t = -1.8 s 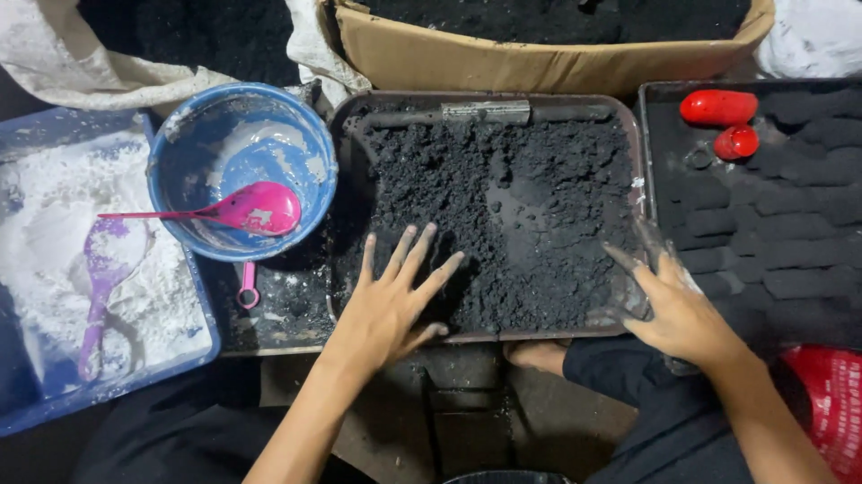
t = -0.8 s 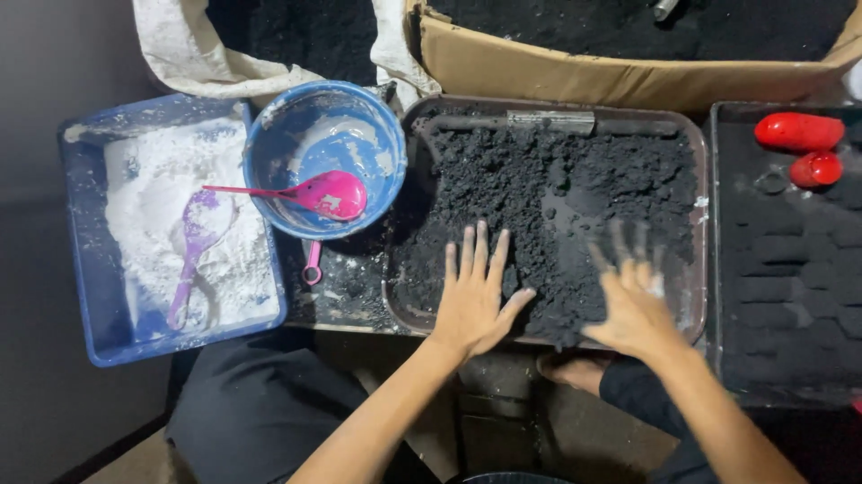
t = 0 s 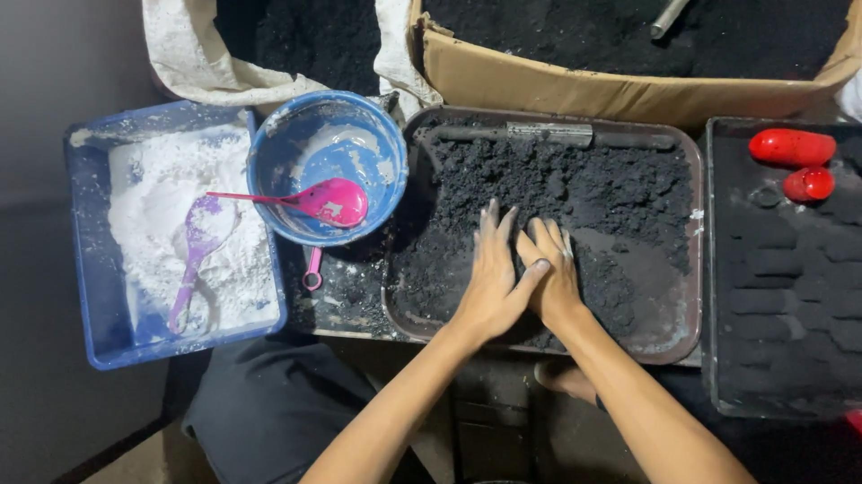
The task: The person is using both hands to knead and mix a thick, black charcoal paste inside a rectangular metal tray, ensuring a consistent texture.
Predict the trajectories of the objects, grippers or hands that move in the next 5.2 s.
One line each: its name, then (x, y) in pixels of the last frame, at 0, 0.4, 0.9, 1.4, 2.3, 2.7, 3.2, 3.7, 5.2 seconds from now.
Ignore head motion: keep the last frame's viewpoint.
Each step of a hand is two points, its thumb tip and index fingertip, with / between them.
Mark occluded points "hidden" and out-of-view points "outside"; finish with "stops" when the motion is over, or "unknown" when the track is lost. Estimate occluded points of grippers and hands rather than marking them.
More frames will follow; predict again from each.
left hand: (548, 263)/(513, 209) (538, 259)/(514, 203) (528, 236)/(509, 182) (543, 259)/(529, 192) (544, 191)/(511, 229) (540, 227)/(536, 220) (548, 257)/(529, 233) (513, 229)/(503, 205) (517, 236)/(507, 205)
right hand: (511, 258)/(513, 232) (502, 219)/(513, 230) (515, 198)/(524, 186) (587, 208)/(539, 195) (536, 250)/(563, 202) (572, 245)/(572, 227) (566, 228)/(560, 233) (573, 253)/(549, 240) (537, 224)/(550, 188)

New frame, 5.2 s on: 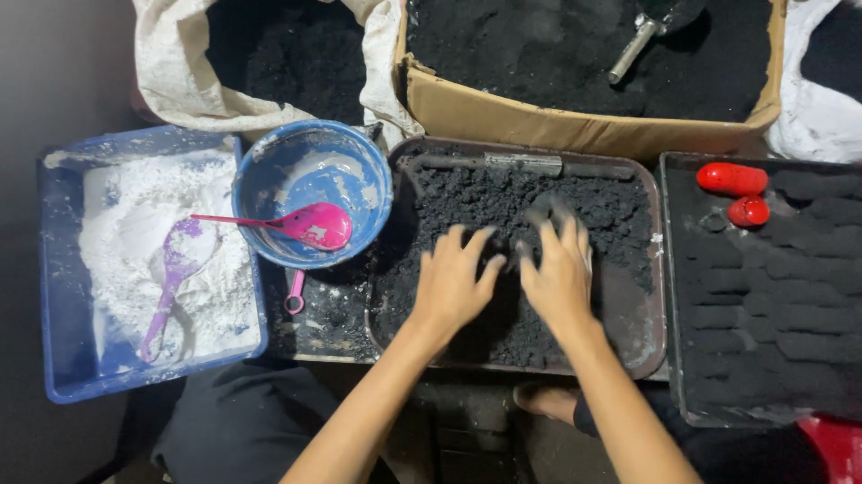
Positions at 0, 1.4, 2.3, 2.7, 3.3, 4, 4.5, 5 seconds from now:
left hand: (500, 259)/(489, 230) (472, 323)/(497, 291) (446, 332)/(471, 287) (448, 328)/(475, 291) (470, 323)/(497, 300) (505, 268)/(465, 227) (525, 278)/(515, 245) (508, 290)/(505, 260)
right hand: (517, 249)/(529, 215) (528, 283)/(536, 268) (539, 297)/(537, 274) (504, 264)/(508, 251) (492, 220)/(507, 223) (592, 225)/(616, 211) (521, 241)/(558, 195) (530, 272)/(540, 260)

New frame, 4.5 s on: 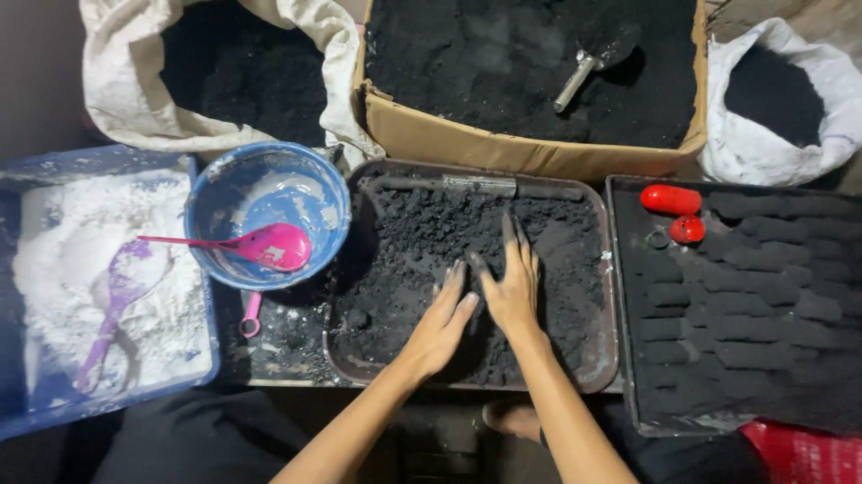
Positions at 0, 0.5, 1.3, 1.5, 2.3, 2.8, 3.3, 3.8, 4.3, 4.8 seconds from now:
left hand: (473, 295)/(465, 263) (459, 307)/(455, 277) (454, 335)/(455, 304) (457, 330)/(465, 307) (457, 329)/(466, 305) (469, 328)/(475, 309) (445, 330)/(454, 313) (454, 318)/(457, 295) (464, 328)/(483, 309) (436, 345)/(460, 326)
right hand: (471, 258)/(505, 215) (484, 289)/(493, 277) (478, 236)/(496, 238) (503, 230)/(506, 232) (488, 262)/(497, 261) (514, 212)/(526, 222) (506, 315)/(532, 276) (490, 283)/(501, 277) (501, 235)/(513, 238) (502, 271)/(512, 247)

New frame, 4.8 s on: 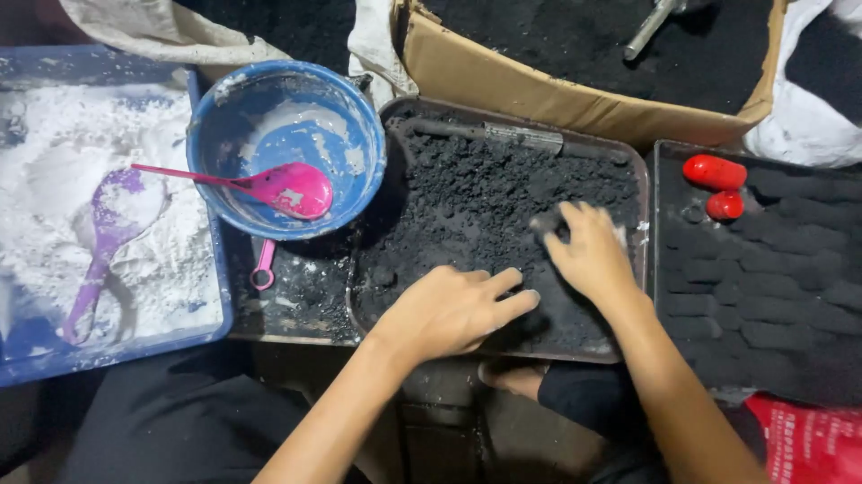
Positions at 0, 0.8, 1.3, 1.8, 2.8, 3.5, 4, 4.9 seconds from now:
left hand: (491, 315)/(523, 297) (492, 318)/(512, 318) (483, 317)/(508, 309) (435, 327)/(485, 302) (439, 311)/(483, 262) (458, 308)/(517, 263) (483, 305)/(538, 253) (455, 291)/(502, 250)
right hand: (548, 237)/(559, 210) (513, 248)/(531, 261) (522, 206)/(541, 223) (499, 192)/(531, 158) (529, 219)/(537, 188) (502, 245)/(517, 236) (512, 221)/(525, 225) (548, 202)/(570, 190)

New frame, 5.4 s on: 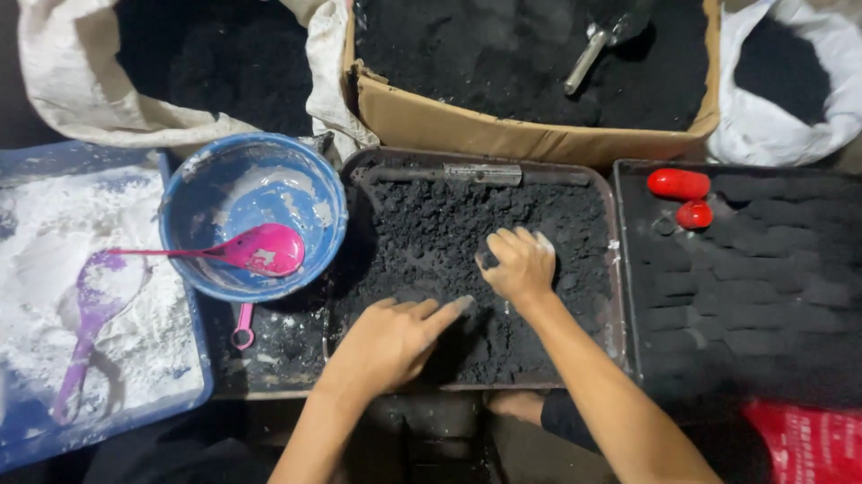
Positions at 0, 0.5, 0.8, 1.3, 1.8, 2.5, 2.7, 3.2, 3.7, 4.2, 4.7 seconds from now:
left hand: (433, 339)/(462, 306) (436, 338)/(467, 310) (437, 342)/(464, 309) (423, 341)/(456, 307) (429, 343)/(464, 309) (429, 354)/(461, 321) (431, 350)/(464, 317) (431, 351)/(469, 316) (432, 350)/(471, 320) (470, 359)/(489, 324) (466, 353)/(492, 318)
right hand: (481, 255)/(491, 248) (488, 218)/(508, 226) (513, 305)/(509, 242) (517, 297)/(544, 245) (515, 295)/(540, 245) (514, 302)/(538, 243) (519, 313)/(538, 244) (520, 312)/(539, 246) (526, 310)/(538, 244) (520, 325)/(539, 249) (527, 326)/(536, 249)

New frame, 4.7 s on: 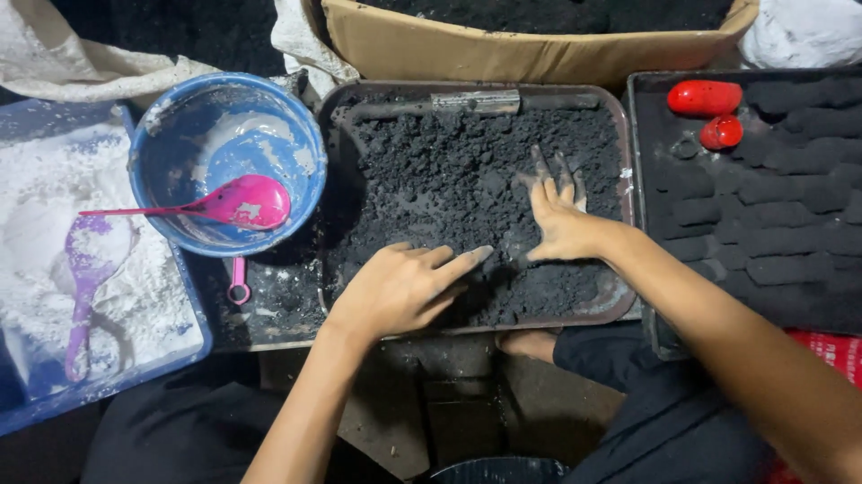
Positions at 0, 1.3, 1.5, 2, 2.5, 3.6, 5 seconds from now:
left hand: (455, 293)/(482, 255) (435, 287)/(468, 257) (441, 292)/(467, 267) (455, 287)/(404, 232) (490, 248)/(470, 195) (485, 289)/(456, 203) (418, 278)/(419, 186)
right hand: (530, 265)/(539, 183) (542, 244)/(539, 176) (535, 192)/(549, 159) (545, 282)/(589, 243) (474, 299)/(486, 209) (451, 265)/(477, 187) (433, 262)/(433, 237)

